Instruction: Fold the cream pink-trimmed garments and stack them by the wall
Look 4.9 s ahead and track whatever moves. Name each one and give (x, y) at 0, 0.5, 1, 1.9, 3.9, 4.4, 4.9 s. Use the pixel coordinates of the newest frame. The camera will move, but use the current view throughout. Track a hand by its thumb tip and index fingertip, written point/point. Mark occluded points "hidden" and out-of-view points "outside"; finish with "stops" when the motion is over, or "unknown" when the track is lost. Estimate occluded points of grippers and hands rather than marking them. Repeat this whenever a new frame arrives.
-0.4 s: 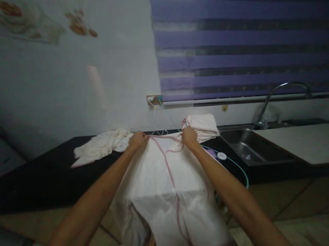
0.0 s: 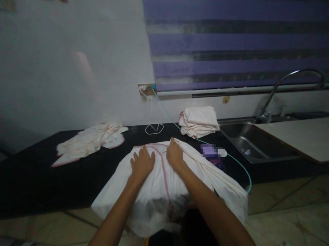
cream pink-trimmed long-sleeved shirt: (164, 184) (159, 180) (159, 176) (164, 177) (156, 171) (157, 170) (156, 166)
left hand: (153, 153)/(145, 147) (149, 151)/(149, 144) (160, 150)/(158, 142) (165, 152)/(162, 145) (200, 140)/(185, 136) (198, 141)/(185, 136) (192, 139)/(185, 135)
right hand: (171, 147)/(172, 138) (173, 145)/(174, 138) (169, 145)/(171, 137) (234, 187)/(237, 191) (273, 121)/(269, 118) unknown

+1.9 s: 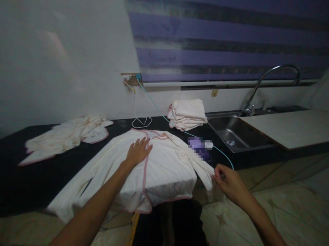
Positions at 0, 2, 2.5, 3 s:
cream pink-trimmed long-sleeved shirt: (149, 171) (143, 166) (143, 165) (142, 161)
left hand: (151, 146)/(149, 139) (187, 133)/(173, 130) (186, 135)/(173, 131) (179, 133)/(173, 130)
right hand: (215, 176)/(218, 179) (254, 115)/(251, 112) unknown

